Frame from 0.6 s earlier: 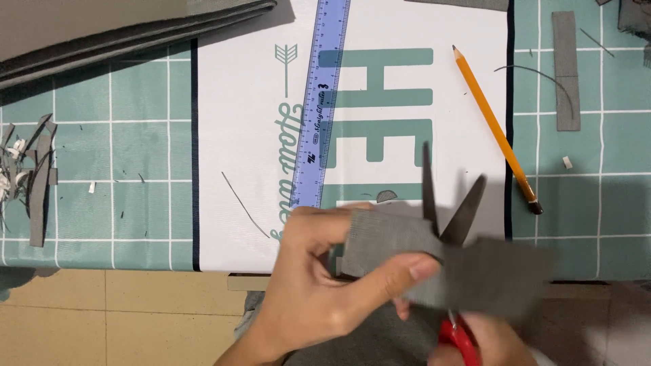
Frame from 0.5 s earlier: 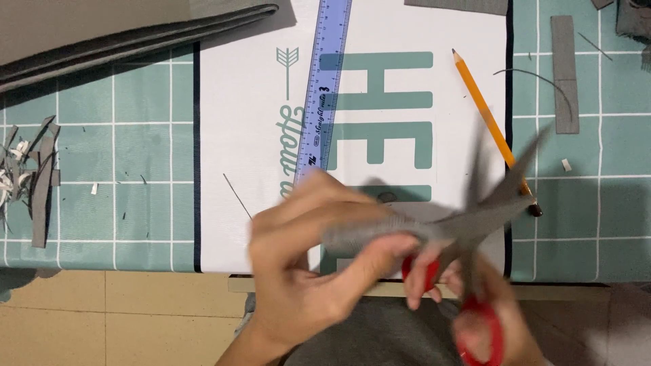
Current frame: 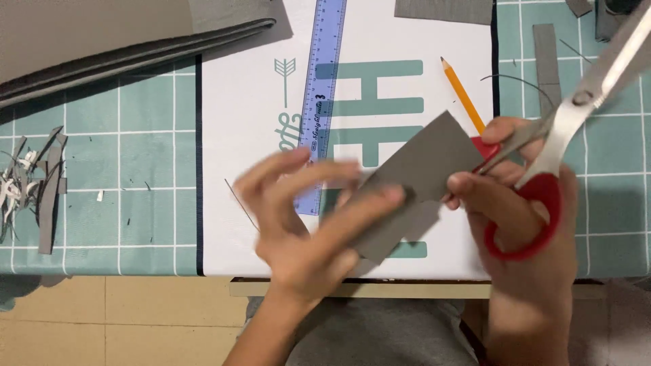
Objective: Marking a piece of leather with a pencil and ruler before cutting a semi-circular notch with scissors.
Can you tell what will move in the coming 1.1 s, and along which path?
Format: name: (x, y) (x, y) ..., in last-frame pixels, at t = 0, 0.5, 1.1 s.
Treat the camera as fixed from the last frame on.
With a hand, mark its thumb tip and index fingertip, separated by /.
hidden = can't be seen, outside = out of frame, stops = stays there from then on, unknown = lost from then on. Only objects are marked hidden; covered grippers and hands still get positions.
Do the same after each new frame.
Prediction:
red-handled scissors: (565, 122) (489, 111) (531, 110)
notched gray leather piece: (409, 188) (381, 184) (393, 178)
left hand: (354, 211)/(377, 184) (374, 184)/(358, 176) (354, 167)/(365, 182)
right hand: (457, 182)/(479, 179) (420, 191)/(433, 162) (444, 172)/(470, 154)

